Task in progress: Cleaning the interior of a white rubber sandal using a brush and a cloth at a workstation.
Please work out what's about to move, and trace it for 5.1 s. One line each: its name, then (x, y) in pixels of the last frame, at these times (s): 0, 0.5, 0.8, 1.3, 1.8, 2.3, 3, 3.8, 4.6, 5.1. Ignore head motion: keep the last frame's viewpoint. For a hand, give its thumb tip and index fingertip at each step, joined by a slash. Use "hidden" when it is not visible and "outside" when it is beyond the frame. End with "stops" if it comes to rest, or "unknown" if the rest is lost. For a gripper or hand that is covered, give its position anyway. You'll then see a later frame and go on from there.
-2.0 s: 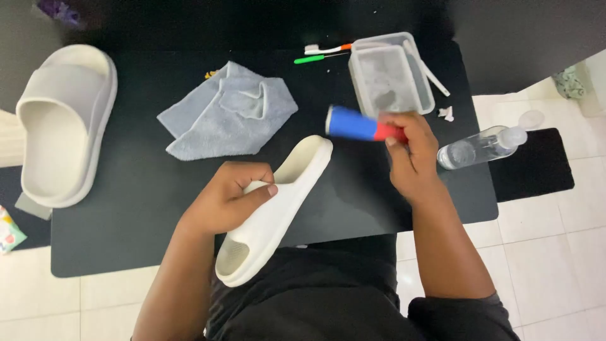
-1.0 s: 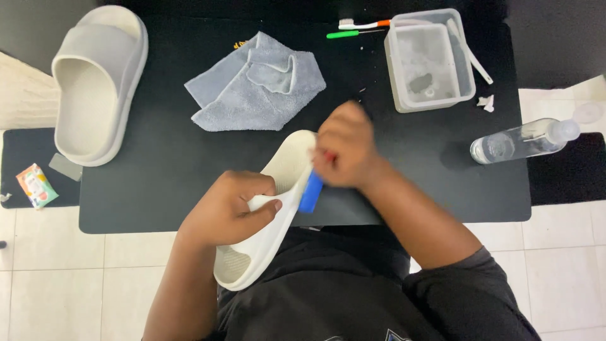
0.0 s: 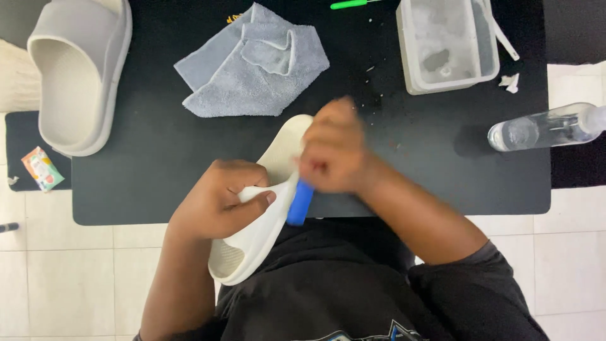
blue and red scrub brush: (309, 180) (344, 124) (332, 139) (333, 133) (329, 144) (344, 113) (337, 125) (319, 162) (349, 105) (317, 157)
left hand: (269, 190)/(257, 207) (268, 192)/(258, 207) (271, 190)/(245, 202) (275, 189)/(249, 202) (269, 187)/(256, 204) (269, 185)/(257, 203) (271, 187)/(249, 201) stops
right hand: (292, 153)/(318, 167) (331, 95)/(350, 116) (319, 110)/(343, 129) (321, 99)/(340, 122) (311, 112)/(334, 136) (334, 78)/(359, 107) (326, 92)/(349, 114) (302, 139)/(322, 142) (339, 75)/(358, 93) (301, 130)/(321, 144)

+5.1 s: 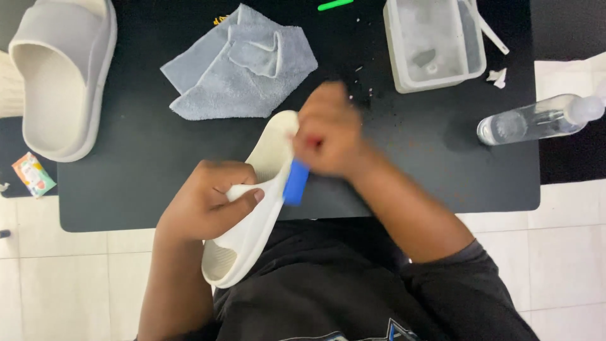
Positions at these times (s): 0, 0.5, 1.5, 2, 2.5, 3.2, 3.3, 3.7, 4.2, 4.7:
blue and red scrub brush: (305, 159) (334, 115) (326, 127) (319, 135) (330, 119) (338, 105) (327, 117) (304, 160) (337, 103) (308, 151)
left hand: (260, 189)/(239, 201) (259, 188)/(247, 207) (263, 190)/(243, 203) (264, 188)/(246, 201) (258, 183)/(250, 201) (263, 185)/(253, 202) (264, 185)/(255, 203) (266, 188)/(246, 201) (265, 188)/(239, 200) (261, 181)/(250, 200)
right hand: (287, 132)/(310, 146) (319, 86)/(341, 107) (307, 100)/(338, 121) (300, 107)/(327, 127) (310, 90)/(336, 113) (322, 75)/(345, 99) (310, 88)/(335, 111) (282, 135)/(309, 149) (322, 74)/(346, 94) (288, 121)/(314, 144)

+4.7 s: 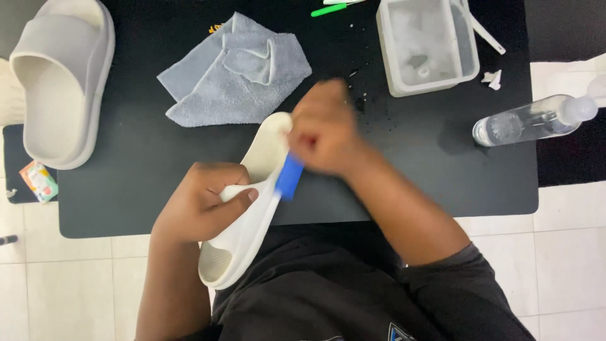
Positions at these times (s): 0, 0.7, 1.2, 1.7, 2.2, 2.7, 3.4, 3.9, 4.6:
blue and red scrub brush: (299, 154) (298, 161) (330, 100) (293, 160) (325, 102) (302, 135) (297, 147) (318, 113) (327, 100)
left hand: (252, 185)/(241, 203) (249, 182)/(236, 203) (250, 188)/(232, 201) (248, 187)/(226, 200) (248, 187)/(225, 202) (249, 182)/(236, 201) (247, 179)/(233, 202) (244, 188)/(227, 203) (244, 185)/(227, 200)
right hand: (279, 125)/(306, 148) (278, 124)/(309, 142) (318, 72)/(340, 90) (271, 136)/(298, 149) (306, 76)/(332, 97) (281, 105)/(311, 130) (282, 116)/(308, 140) (301, 88)/(327, 110) (305, 80)/(331, 106)

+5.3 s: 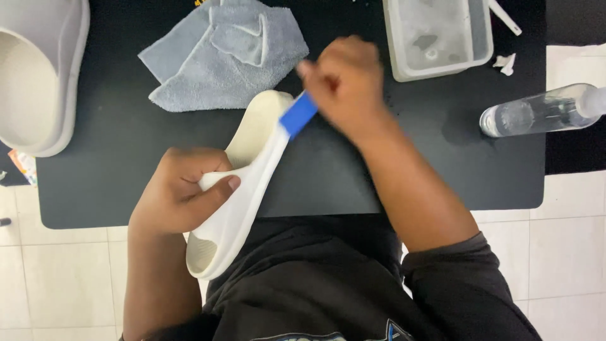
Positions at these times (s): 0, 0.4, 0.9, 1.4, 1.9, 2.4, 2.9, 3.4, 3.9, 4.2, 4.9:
white rubber slide sandal: (241, 185) (241, 184) (236, 184) (240, 185) (234, 184) (235, 183) (225, 195) (197, 224) (176, 221) (164, 223) (160, 229)
blue and red scrub brush: (319, 96) (322, 89) (277, 159) (311, 105) (282, 140) (296, 125) (325, 74) (329, 90) (356, 70) (360, 74) (354, 79)
left hand: (235, 177)/(219, 192) (236, 177)/(217, 193) (238, 177)/(215, 192) (238, 178)/(211, 193) (238, 176)/(209, 190) (232, 175)/(221, 195) (222, 175)/(211, 198) (180, 204)/(179, 225) (144, 209)/(154, 225) (129, 215)/(143, 228) (125, 228)/(139, 242)
right hand: (300, 64)/(331, 88) (308, 55)/(336, 78) (249, 139)/(281, 145) (291, 74)/(323, 96) (263, 121)/(283, 129) (277, 97)/(297, 115) (316, 36)/(336, 74) (339, 71)/(332, 84) (363, 86)/(369, 87) (367, 88)/(367, 87) (258, 63)/(246, 33)

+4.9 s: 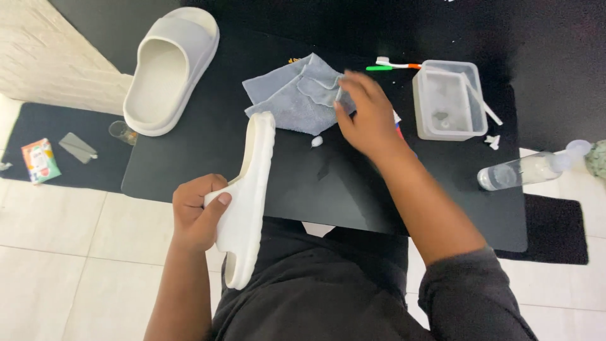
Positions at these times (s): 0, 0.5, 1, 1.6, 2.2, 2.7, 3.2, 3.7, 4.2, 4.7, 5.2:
white rubber slide sandal: (246, 200) (246, 199) (256, 197) (280, 191) (295, 204) (298, 191) (297, 190) (296, 187) (292, 189) (292, 167) (286, 153)
blue and red scrub brush: (399, 127) (399, 127) (399, 127) (399, 127) (399, 127) (399, 127) (399, 127) (399, 127) (395, 128) (392, 128) (388, 138)
light blue-gray cloth: (298, 96) (295, 110) (330, 145) (365, 151) (287, 162) (281, 119) (275, 112) (262, 109) (297, 79) stops
left hand: (224, 191)/(225, 208) (228, 193)/(222, 209) (233, 188)/(234, 207) (262, 177)/(262, 197) (283, 190)/(288, 205) (298, 178)/(294, 195) (296, 178)/(294, 195) (291, 179)/(276, 189) (278, 178)/(276, 190) (275, 149)/(276, 168) (259, 145)/(268, 162)
right hand: (338, 102)/(339, 81) (280, 125)/(287, 84) (322, 165)/(331, 121) (372, 171)/(378, 148) (308, 177)/(301, 140) (287, 121)/(283, 100) (283, 101)/(280, 94) (270, 100)/(263, 90) (324, 57)/(326, 32) (386, 144)/(396, 119) (394, 146)/(392, 135)

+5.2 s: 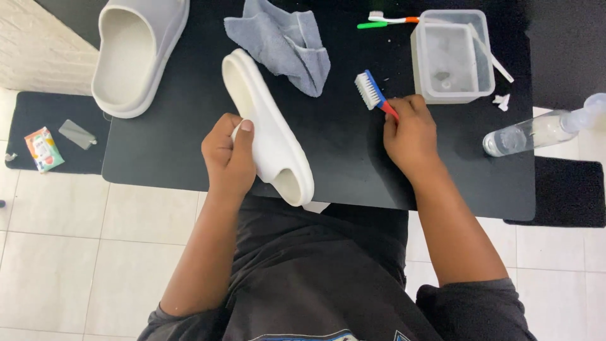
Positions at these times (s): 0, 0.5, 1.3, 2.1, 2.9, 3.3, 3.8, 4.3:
white rubber slide sandal: (267, 129) (269, 128) (270, 124) (272, 122) (274, 119) (274, 117) stops
blue and red scrub brush: (384, 105) (391, 101) (389, 104) (393, 133) (349, 151) (370, 123) (340, 157) (359, 128)
left hand: (237, 121)/(248, 140) (252, 113)/(253, 124) (268, 115)/(267, 116) (273, 108)/(263, 118) (265, 102)/(260, 129) (264, 99)/(260, 129) stops
right hand: (390, 114)/(388, 101) (394, 112)/(391, 102) (398, 113)/(399, 99) (394, 112)/(399, 135) (338, 137)/(359, 141) (367, 102)/(384, 116) (330, 141)/(348, 142) (361, 104)/(370, 113)

